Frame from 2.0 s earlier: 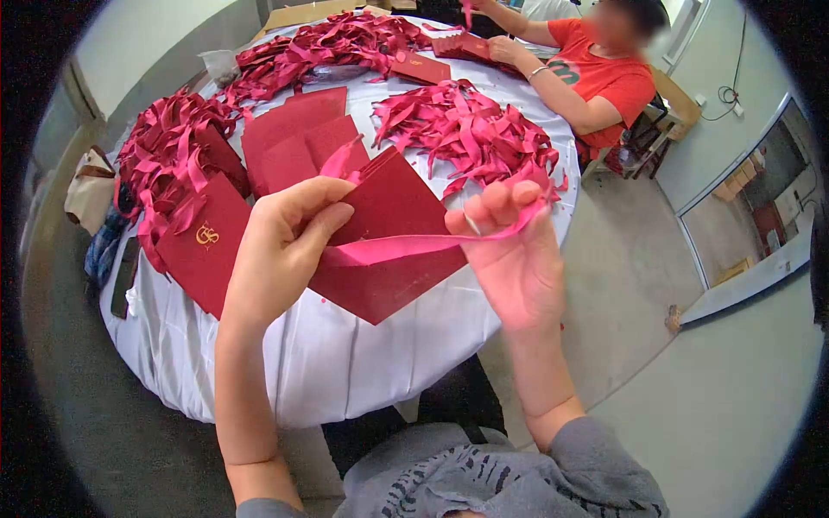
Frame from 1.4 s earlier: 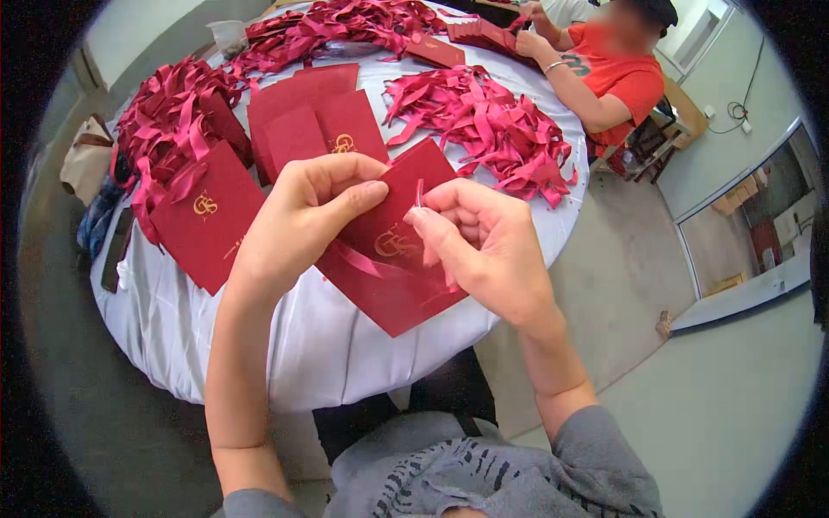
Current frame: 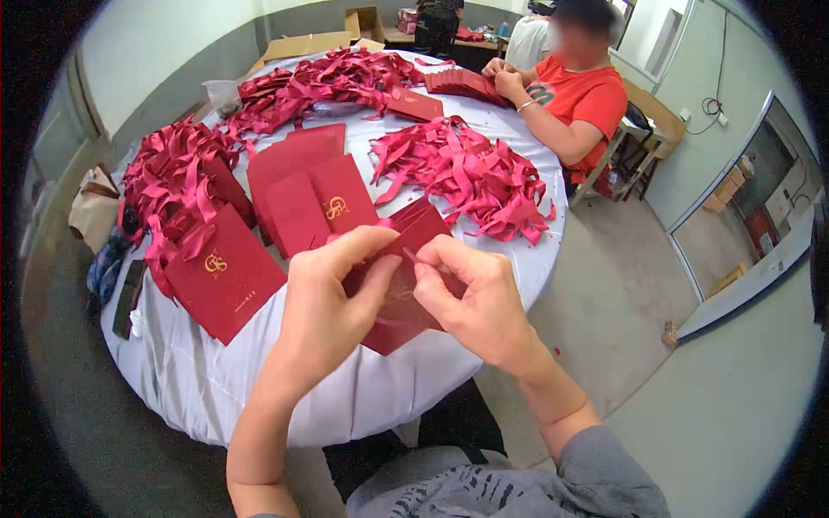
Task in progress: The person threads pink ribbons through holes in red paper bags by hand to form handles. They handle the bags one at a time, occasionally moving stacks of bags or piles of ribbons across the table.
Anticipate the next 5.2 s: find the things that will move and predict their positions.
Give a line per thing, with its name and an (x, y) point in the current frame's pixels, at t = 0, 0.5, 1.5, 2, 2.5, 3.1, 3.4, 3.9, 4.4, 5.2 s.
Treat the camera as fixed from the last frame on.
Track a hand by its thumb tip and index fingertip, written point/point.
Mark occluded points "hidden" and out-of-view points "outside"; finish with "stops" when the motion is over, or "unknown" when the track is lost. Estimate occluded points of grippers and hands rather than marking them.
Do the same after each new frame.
red paper bag with gold logo: (399, 282) (413, 258) (432, 258) (424, 271) (425, 287) (434, 293) (449, 283) (447, 283) (448, 290) (438, 282)
pink satin ribbon: (404, 295) (441, 317) (450, 344) (452, 316) (458, 319) (417, 258) (426, 221) (448, 228) (432, 243) (421, 246)
left hand: (391, 262)/(391, 236) (414, 278)/(418, 265) (428, 273)/(437, 253) (409, 272)/(428, 235) (429, 281)/(429, 244) (424, 279)/(427, 257) (427, 280)/(433, 265) (450, 295)/(435, 266) (438, 283)/(429, 279) (447, 285)/(430, 288)
right hand: (423, 270)/(424, 270) (441, 258)/(443, 268) (439, 273)/(432, 298) (451, 257)/(465, 239) (437, 251)/(449, 251) (427, 243)/(430, 247) (421, 147)/(423, 162) (452, 248)/(411, 235) (427, 219)/(417, 231) (440, 246)/(430, 256)

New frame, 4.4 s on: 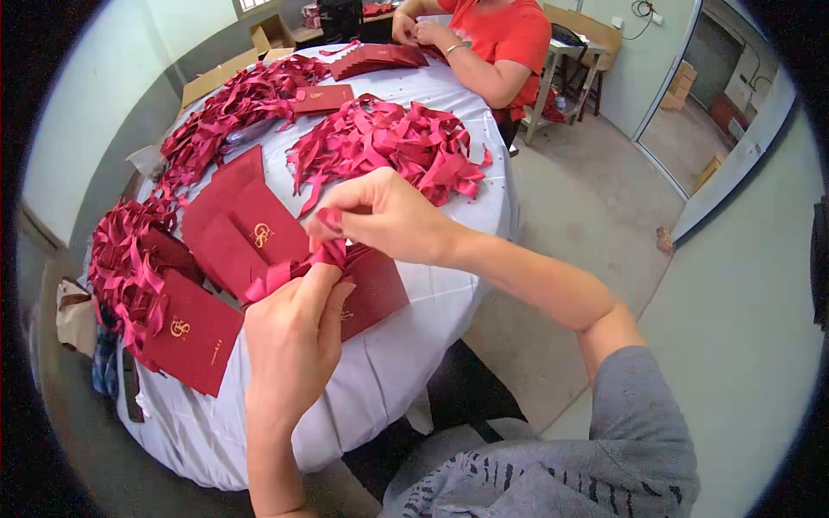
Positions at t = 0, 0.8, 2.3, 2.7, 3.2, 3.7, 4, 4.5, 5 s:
red paper bag with gold logo: (358, 291) (334, 292) (332, 296) (332, 294) (319, 302) (310, 302) (318, 316) (328, 344) (327, 344)
pink satin ribbon: (330, 246) (324, 253) (339, 218) (341, 212) (373, 224) (379, 248) (365, 241) (345, 273) (321, 295)
left hand: (345, 287)/(332, 287) (355, 286)/(334, 297) (361, 295)/(343, 298) (362, 287)/(336, 308) (358, 284)/(329, 305) (348, 279)/(324, 291) (196, 292)/(208, 294) (278, 291)/(296, 288) (256, 290)/(274, 286)
right hand: (314, 226)/(314, 239) (334, 249)/(336, 259) (314, 158)/(301, 156) (316, 154)/(303, 145) (377, 254)/(313, 247) (339, 246)/(324, 250) (344, 230)/(321, 227) (326, 267)/(314, 259) (323, 271)/(312, 263)

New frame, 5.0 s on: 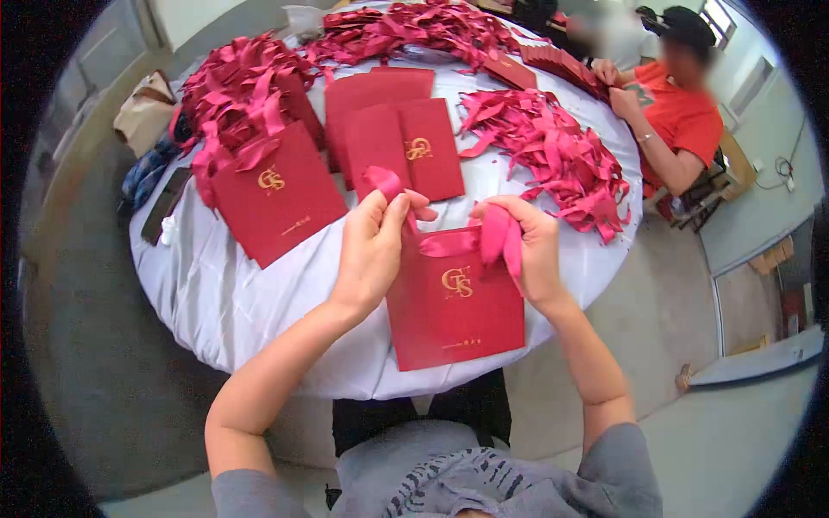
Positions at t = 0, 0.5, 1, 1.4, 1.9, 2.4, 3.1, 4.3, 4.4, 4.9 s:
red paper bag with gold logo: (455, 293) (291, 211) (287, 214) (290, 208) stops
pink satin ribbon: (453, 241) (261, 162) (275, 173) stops
red paper bag with gold logo: (404, 153) (404, 153) (404, 153) (429, 137) (500, 240) (501, 222) (483, 227) (434, 195) (427, 197) (441, 244)
pink satin ribbon: hidden hidden hidden hidden hidden hidden hidden (517, 127) (580, 126) (474, 206)
left hand: (404, 197)/(421, 204) (205, 164)/(191, 128) (296, 286)/(290, 229) (313, 280)/(308, 230) (449, 243)/(486, 196) (447, 215)/(491, 190) (444, 209)/(456, 196) (368, 175)/(363, 169) (362, 173)/(360, 171) (390, 202)/(399, 205)
right hand: (481, 223)/(475, 209) (316, 88)/(312, 92) (426, 161)/(463, 136) (454, 140)/(465, 130) (518, 252)/(514, 210) (519, 233)/(526, 196) (507, 223)/(527, 203) (521, 108)/(514, 108) (560, 50)/(547, 47) (450, 196)/(454, 190)

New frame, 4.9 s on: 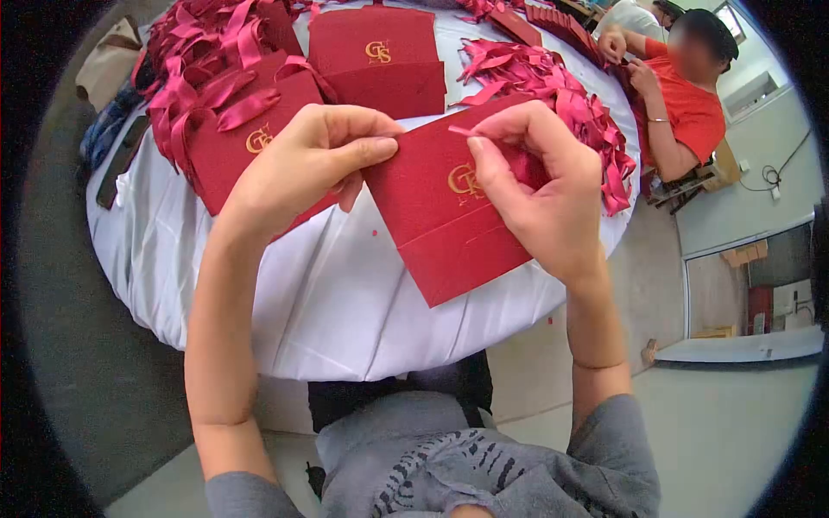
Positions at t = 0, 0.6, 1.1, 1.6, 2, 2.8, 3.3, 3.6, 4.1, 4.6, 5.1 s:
red paper bag with gold logo: (460, 201) (451, 212) (458, 200) (469, 178) (469, 160) (458, 200) (494, 207) (492, 208) (510, 199) (501, 196) (490, 172)
pink satin ribbon: (508, 158) (483, 185) (468, 187) (443, 179) (443, 176) (487, 277) (496, 282) (486, 263) (453, 177) (443, 166) (484, 202)
left hand: (397, 144)/(404, 148) (397, 148)/(410, 151) (412, 167)/(416, 149) (413, 172)/(419, 149) (415, 171)/(428, 140) (419, 182)/(439, 149) (433, 193)/(452, 170) (435, 197)/(453, 177) (463, 212)/(515, 180) (462, 206)/(496, 185) (445, 175)/(464, 158)
right hand: (479, 142)/(484, 135) (449, 169)/(467, 167) (454, 177)/(465, 176) (451, 187)/(469, 180) (446, 179)/(470, 172) (473, 163)/(484, 152) (469, 169)/(461, 170) (455, 115)/(453, 124) (441, 10)/(431, 24) (426, 4)/(424, 21) (483, 223)/(517, 211)

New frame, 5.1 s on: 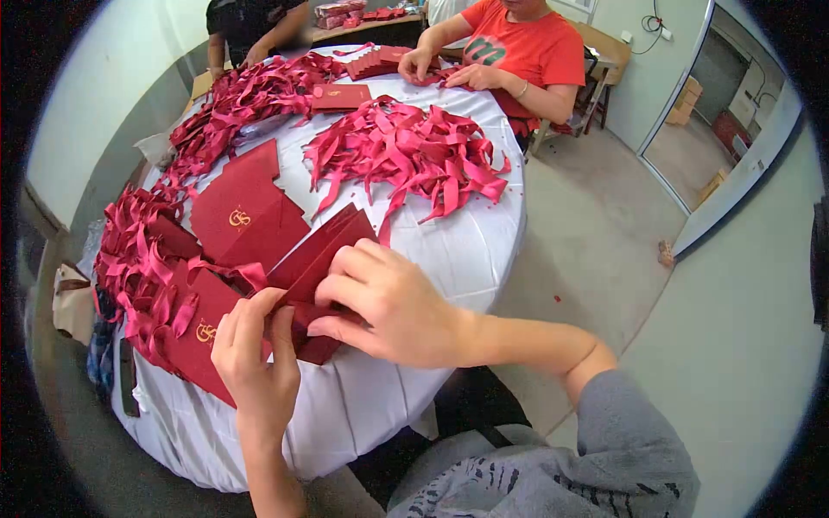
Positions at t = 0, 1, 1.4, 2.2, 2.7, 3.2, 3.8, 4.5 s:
red paper bag with gold logo: (321, 278) (342, 280) (340, 280) (310, 292) (288, 304) (301, 300) (325, 280) (330, 277)
pink satin ribbon: (308, 313) (376, 316) (398, 288) (336, 327) (286, 315) (289, 325) (373, 347) (372, 348)
left hand: (282, 310)/(279, 297) (301, 288)/(313, 247) (313, 280)/(315, 260) (281, 277)/(279, 263) (262, 273)/(269, 255) (281, 285)/(276, 266) (312, 288)/(314, 259) (314, 295)/(322, 253)
right hand: (319, 325)/(335, 302) (441, 328)/(435, 322) (477, 282)/(476, 270) (366, 272)/(351, 284) (303, 286)/(315, 284) (308, 282)/(321, 287) (329, 283)/(347, 306) (333, 276)/(349, 295)

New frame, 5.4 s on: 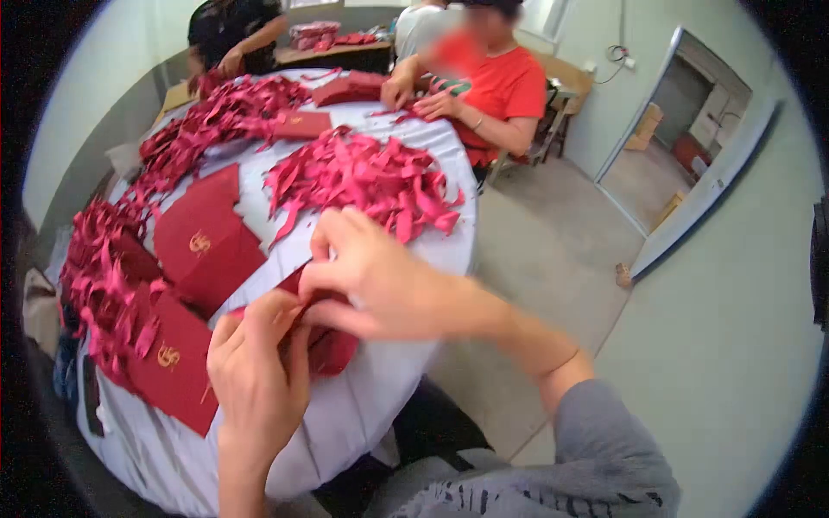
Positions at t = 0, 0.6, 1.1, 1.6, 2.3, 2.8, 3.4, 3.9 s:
red paper bag with gold logo: (311, 324) (313, 329) (325, 321) (328, 326) (333, 335) (344, 381) (345, 385) (344, 389)
pink satin ribbon: (330, 356) (330, 332) (301, 253) (314, 263) (327, 304) (323, 319) (301, 340) (302, 345)
left hand: (293, 323)/(288, 302) (310, 328)/(302, 320) (313, 335)/(315, 329) (326, 334)/(315, 326) (318, 336)/(313, 327) (275, 384)/(272, 365) (275, 354)/(278, 371) (282, 332)/(284, 354)
right hand: (319, 314)/(317, 292) (312, 313)/(315, 304) (275, 181)/(271, 198) (327, 299)/(299, 297) (318, 308)/(311, 302) (329, 295)/(311, 284) (320, 294)/(313, 289) (317, 305)/(308, 300)

